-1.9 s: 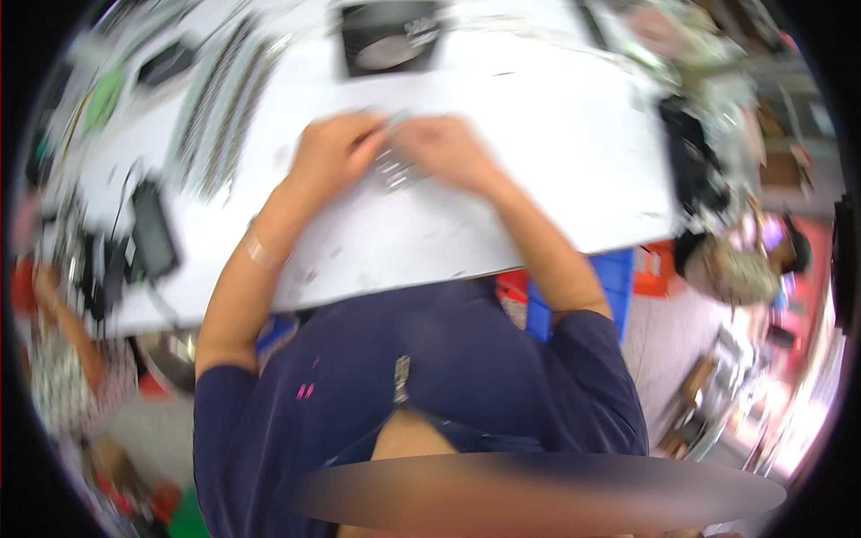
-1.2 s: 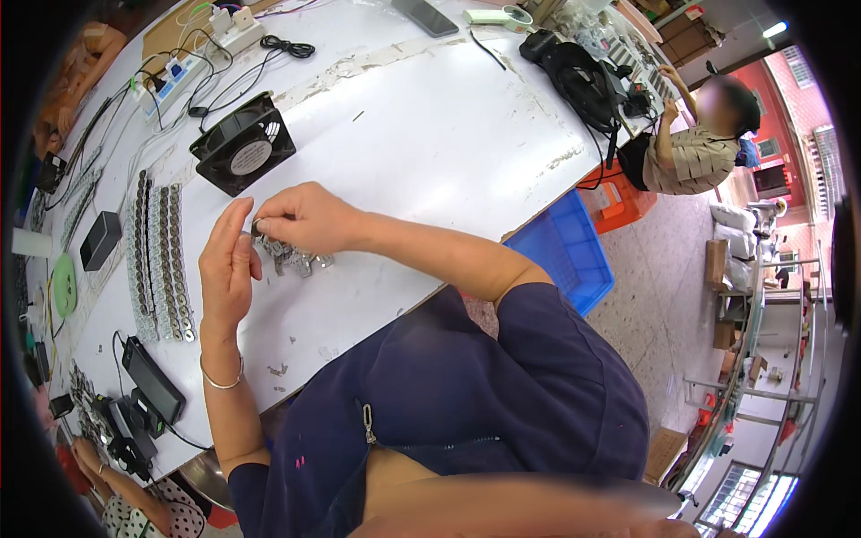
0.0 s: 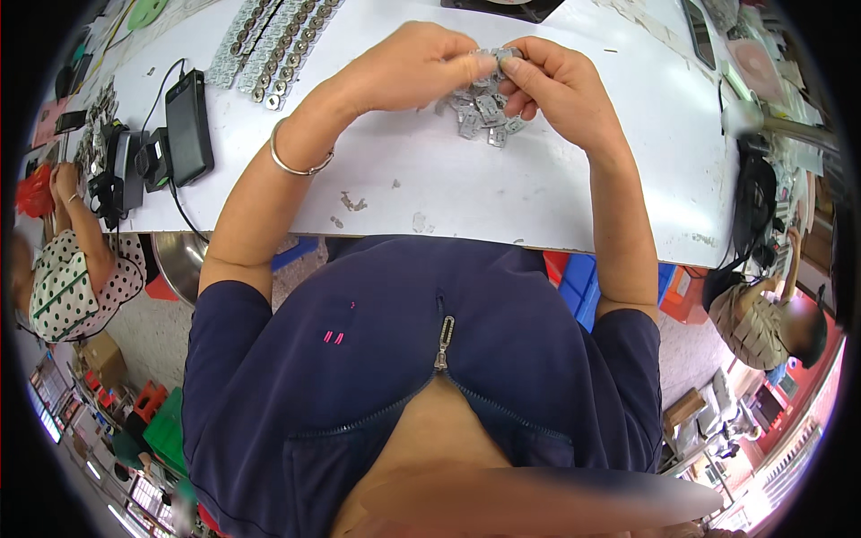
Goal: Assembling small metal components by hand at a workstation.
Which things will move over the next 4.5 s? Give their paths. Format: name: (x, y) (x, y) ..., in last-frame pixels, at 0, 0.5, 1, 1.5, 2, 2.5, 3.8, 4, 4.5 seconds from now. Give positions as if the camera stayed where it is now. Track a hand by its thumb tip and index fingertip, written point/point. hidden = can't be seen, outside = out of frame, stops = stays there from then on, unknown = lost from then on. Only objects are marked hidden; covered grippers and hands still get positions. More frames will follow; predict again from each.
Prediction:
small circuit board with coin cell: (495, 61) (482, 63) (491, 37) (478, 16) outside (471, 63) (479, 67) hidden hidden
small circuit board with coin cell: hidden hidden hidden hidden hidden hidden hidden (485, 50) (479, 24)
left hand: (485, 58)/(468, 75) (483, 64)/(454, 90) (444, 24)/(459, 11) (450, 21)/(458, 10) (456, 11)/outside (458, 67)/(462, 57) (471, 87)/(513, 29) (462, 58)/(483, 35) (457, 32)/(470, 15)
right hand: (505, 61)/(495, 69) (492, 58)/(480, 69) (495, 37)/(485, 42) (481, 15)/(473, 17) outside/(475, 5) (481, 77)/(481, 81) (480, 79)/(472, 97) (496, 54)/(481, 68) (487, 25)/(477, 35)

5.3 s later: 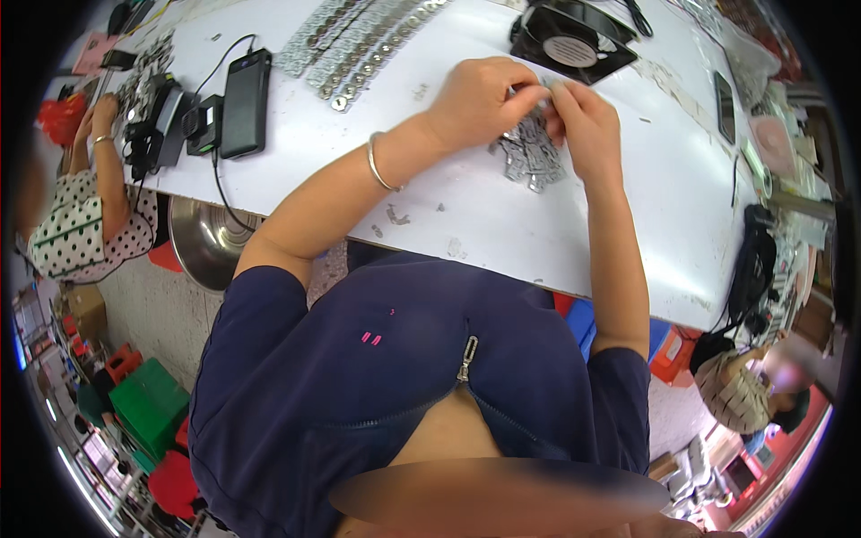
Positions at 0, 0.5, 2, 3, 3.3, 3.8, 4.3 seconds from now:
long strip of small circuit boards: (386, 51) (425, 10) (502, 114) (512, 101) (394, 91) (397, 80) (407, 88)
small circuit board with coin cell: (546, 86) (594, 141) (543, 119) hidden hidden hidden hidden
small circuit board with coin cell: hidden hidden hidden (551, 93) (548, 87) (547, 58) (554, 89)
left hand: (534, 93)/(535, 81) (434, 28)/(422, 14) (503, 115)/(500, 119) (529, 92)/(531, 92) (525, 85)/(541, 67) (529, 64)/(539, 48) (538, 94)/(534, 81)
right hand: (553, 88)/(541, 97) (593, 143)/(582, 139) (548, 122)/(528, 121) (555, 93)/(539, 96) (550, 87)/(538, 87) (550, 55)/(539, 67) (557, 97)/(543, 103)

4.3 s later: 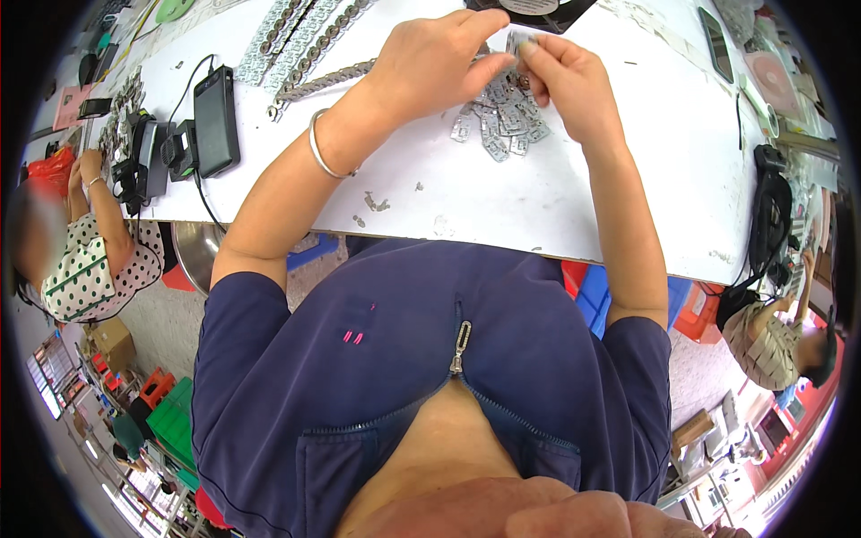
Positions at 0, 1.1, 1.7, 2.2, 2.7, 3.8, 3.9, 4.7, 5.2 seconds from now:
long strip of small circuit boards: (352, 73) (478, 68) (378, 101) (337, 81) (337, 71) (340, 93) (335, 96) (352, 70) (363, 55)
small circuit board with coin cell: (519, 43) (500, 76) hidden hidden hidden hidden hidden hidden hidden
small circuit board with coin cell: hidden hidden (519, 57) (508, 48) (512, 36) (519, 88) (511, 87) hidden hidden
left hand: (500, 50)/(493, 37) (503, 102)/(536, 43) (487, 67)/(486, 72) (479, 54)/(492, 32) (480, 43)/(481, 26) (506, 110)/(532, 62) (503, 116)/(530, 70) (490, 59)/(497, 49) (489, 50)/(503, 35)
right hand: (524, 50)/(511, 60) (502, 81)/(495, 93) (524, 58)/(514, 78) (511, 51)/(509, 67) (515, 41)/(510, 53) (525, 89)/(516, 93) (515, 93)/(508, 101) (527, 67)/(522, 83) (521, 51)/(519, 69)

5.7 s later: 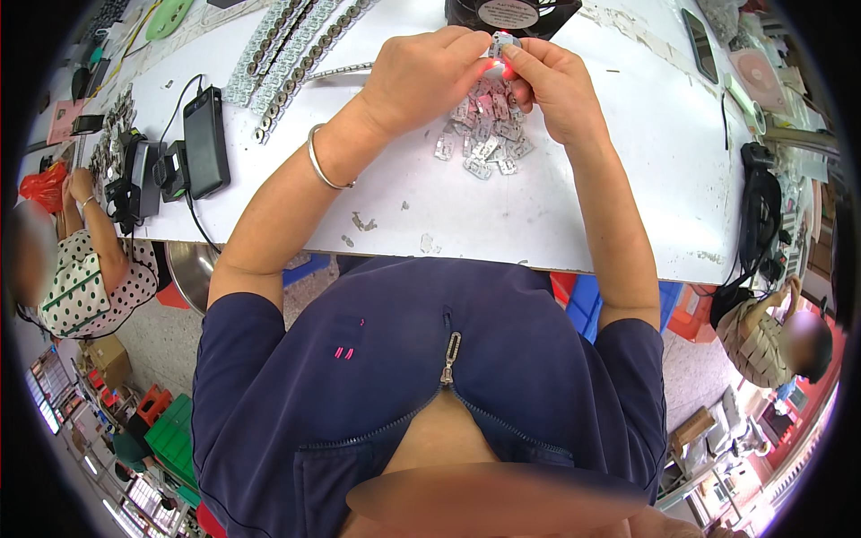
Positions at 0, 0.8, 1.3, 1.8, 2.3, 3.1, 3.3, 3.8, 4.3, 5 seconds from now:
long strip of small circuit boards: (350, 70) (348, 109) (352, 108) (380, 90) (372, 95) (358, 106) (354, 109) (347, 85) (372, 80) (481, 104)
small circuit board with coin cell: (502, 46) (525, 90) (512, 82) hidden hidden hidden hidden hidden hidden hidden
small circuit board with coin cell: hidden hidden hidden (539, 87) (531, 96) (532, 88) (521, 87) (503, 55) (523, 54) (507, 92)
left hand: (488, 64)/(486, 46) (506, 125)/(514, 96) (507, 124)/(508, 98) (524, 110)/(507, 113) (514, 113)/(491, 123) (479, 82)/(495, 58) (488, 94)/(503, 70) (475, 57)/(484, 43) (498, 67)/(503, 47) (492, 114)/(516, 79)
right hand: (507, 45)/(498, 61) (522, 102)/(518, 110) (510, 89)/(516, 104) (546, 89)/(538, 101) (539, 94)/(535, 109) (534, 87)/(525, 103) (526, 86)/(516, 99) (505, 55)/(498, 68) (522, 51)/(516, 73) (516, 108)/(507, 108)

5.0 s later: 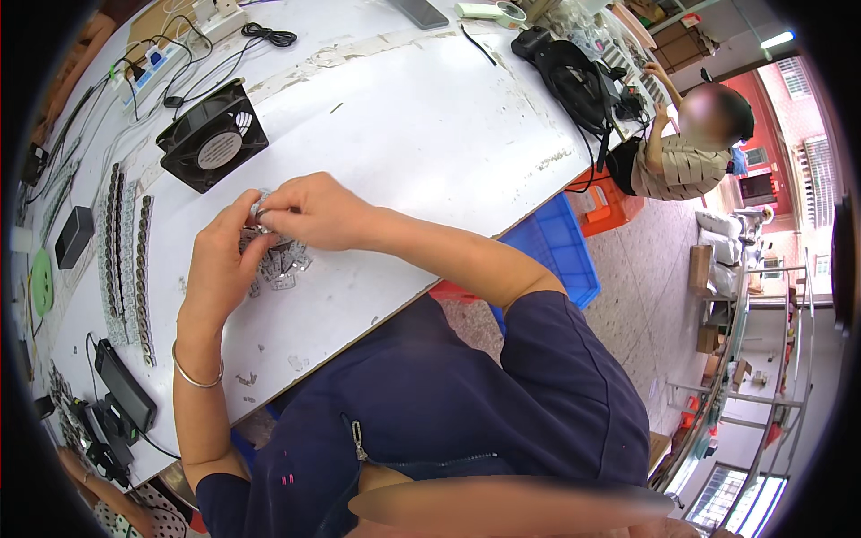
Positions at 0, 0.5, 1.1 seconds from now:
long strip of small circuit boards: (250, 237) (241, 239) (218, 297)
small circuit board with coin cell: (260, 211) (250, 234) hidden
left hand: (264, 236)/(258, 196) (270, 251)/(266, 194) (243, 243)/(243, 264)
right hand: (272, 219)/(272, 222) (258, 240)/(263, 241) (250, 219)/(256, 228)

